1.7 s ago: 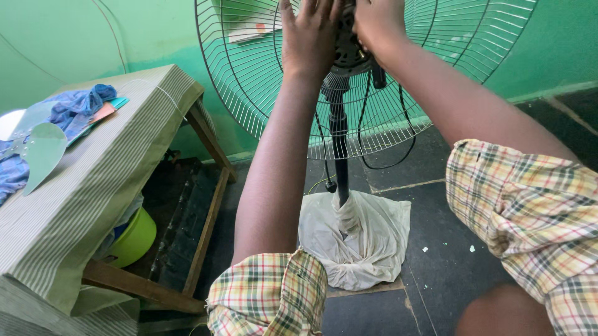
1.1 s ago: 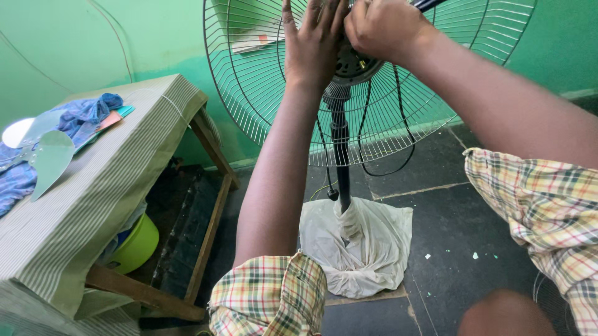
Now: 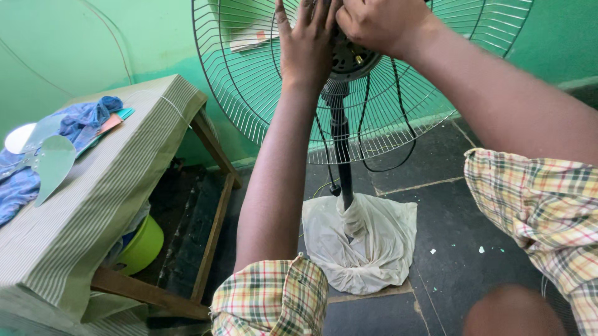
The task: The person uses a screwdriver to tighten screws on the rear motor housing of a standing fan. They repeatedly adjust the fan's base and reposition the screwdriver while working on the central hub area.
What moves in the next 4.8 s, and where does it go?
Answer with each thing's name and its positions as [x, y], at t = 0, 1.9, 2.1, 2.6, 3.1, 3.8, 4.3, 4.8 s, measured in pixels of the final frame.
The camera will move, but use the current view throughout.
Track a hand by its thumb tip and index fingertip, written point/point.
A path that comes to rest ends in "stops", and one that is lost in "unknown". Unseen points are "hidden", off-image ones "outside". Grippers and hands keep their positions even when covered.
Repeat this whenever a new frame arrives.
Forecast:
black-handled screwdriver: [425, 2] [424, 34] [426, 28] [431, 11] [430, 16] [429, 21] [393, 107] [411, 213]
left hand: [325, 39]/outside [323, 47]/outside [323, 42]/outside [331, 53]/outside [323, 44]/outside [327, 45]/outside [334, 48]/[335, 7] [345, 75]/[344, 47]
right hand: [352, 15]/[363, 14] [354, 16]/[357, 12] [348, 11]/[355, 13] [361, 14]/[367, 20] [351, 9]/[359, 8] [359, 20]/[364, 21] [390, 43]/[382, 58] [411, 171]/[400, 181]

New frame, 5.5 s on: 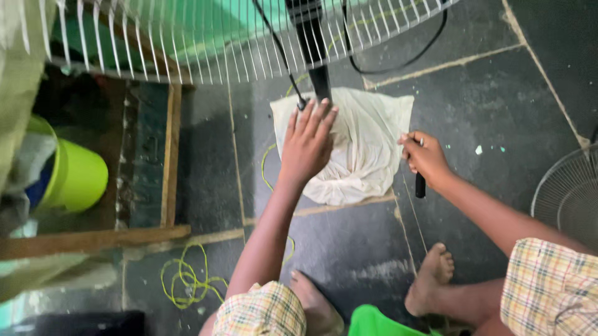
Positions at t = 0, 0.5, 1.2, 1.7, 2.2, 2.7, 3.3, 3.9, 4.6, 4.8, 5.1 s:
black-handled screwdriver: [420, 179] [425, 194] [389, 184] [416, 204] [393, 189] [403, 191] [402, 194] [404, 195] [402, 198] [402, 203] [402, 204]
white plastic fan base cover: [351, 147] [351, 147] [340, 141] [342, 148] [338, 145] [337, 146] [338, 147] [338, 146] [340, 143] [341, 149] [342, 151]
left hand: [330, 138]/[333, 113] [349, 196]/[340, 185] [351, 206]/[341, 183] [356, 195]/[353, 176] [367, 201]/[358, 189] [365, 204]/[358, 188] [349, 178]/[335, 160] [338, 168]/[315, 145] [353, 194]/[334, 174] [349, 204]/[336, 179] [348, 206]/[337, 181]
right hand: [403, 139]/[399, 146] [391, 167]/[393, 168] [365, 187]/[351, 179] [387, 204]/[374, 195] [368, 188]/[354, 175] [375, 189]/[359, 173] [375, 190]/[359, 174] [377, 190]/[361, 173] [375, 192]/[362, 176] [376, 197]/[363, 181] [377, 197]/[364, 182]

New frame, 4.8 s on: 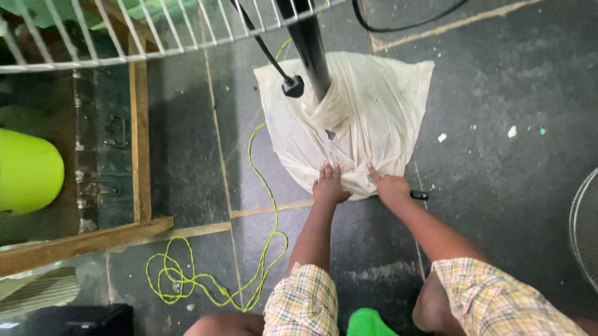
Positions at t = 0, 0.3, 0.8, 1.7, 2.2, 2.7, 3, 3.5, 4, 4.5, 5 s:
black-handled screwdriver: [417, 195] [416, 196] [419, 190] [413, 184] [409, 181] [407, 182] [409, 180] hidden hidden hidden hidden
small dark screw: [214, 106] [214, 106] [214, 106] [214, 106] [214, 106] [214, 106] [214, 106] [214, 106] [214, 106] [214, 106] [227, 101]
white plastic fan base cover: [344, 123] [346, 126] [342, 125] [341, 118] [344, 127] [344, 124] [344, 124] [347, 119] [335, 112] [332, 99] [343, 90]
left hand: [352, 196]/[336, 165] [350, 198]/[338, 167] [361, 182]/[359, 161] [321, 166]/[312, 159] [339, 204]/[325, 183] [330, 202]/[327, 173] [329, 200]/[330, 174] [297, 173]/[296, 167] [271, 129]/[261, 127] [255, 112]/[247, 102] [258, 107]/[258, 107]
right hand: [385, 186]/[369, 166] [386, 186]/[371, 167] [380, 172]/[378, 168] [367, 155]/[371, 151] [368, 179]/[358, 167] [371, 177]/[364, 168] [372, 177]/[372, 168] [338, 173]/[349, 167] [339, 167]/[351, 162] [344, 160]/[359, 155] [354, 152]/[367, 147]

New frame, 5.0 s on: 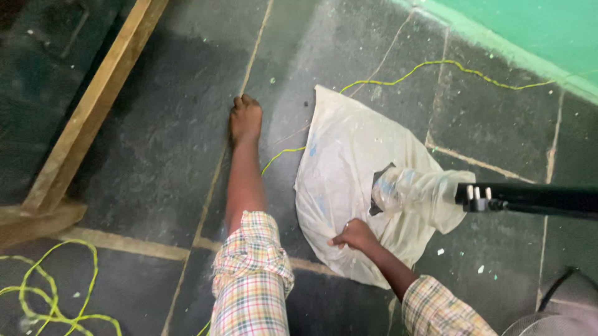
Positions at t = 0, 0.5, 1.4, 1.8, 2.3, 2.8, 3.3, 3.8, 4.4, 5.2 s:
small dark screw: [243, 97] [282, 188] hidden hidden hidden hidden hidden hidden hidden hidden
white plastic fan base cover: [368, 189] [420, 222] hidden hidden hidden hidden hidden hidden hidden hidden
left hand: [250, 109]/[249, 108] [282, 150]/[280, 146] unknown
right hand: [330, 244]/[344, 246] [333, 247]/[346, 241] outside unknown

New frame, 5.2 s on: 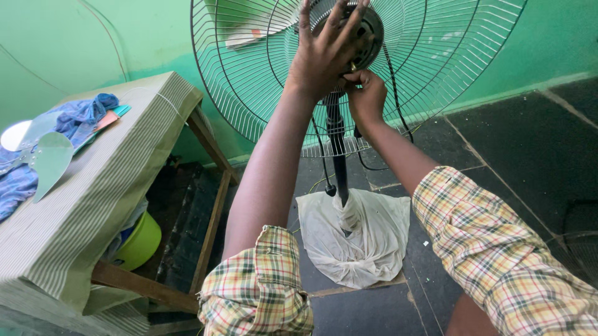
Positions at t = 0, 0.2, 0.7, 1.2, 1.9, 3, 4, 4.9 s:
black-handled screwdriver: [358, 131] [368, 124] [395, 106] [339, 124] [394, 99] [396, 92] [398, 94] hidden
left hand: [361, 76]/[369, 31] [355, 73]/[367, 32] [348, 70]/[370, 29] [346, 70]/[368, 25] [350, 66]/[368, 23] [350, 66]/[371, 26] [349, 68]/[368, 25] [354, 66]/[368, 24]
right hand: [342, 81]/[343, 78] [341, 81]/[342, 79] [346, 82]/[347, 79] [345, 70]/[340, 80] [343, 85]/[342, 76] [342, 86]/[344, 83] [344, 82]/[346, 80] [343, 77]/[347, 74]

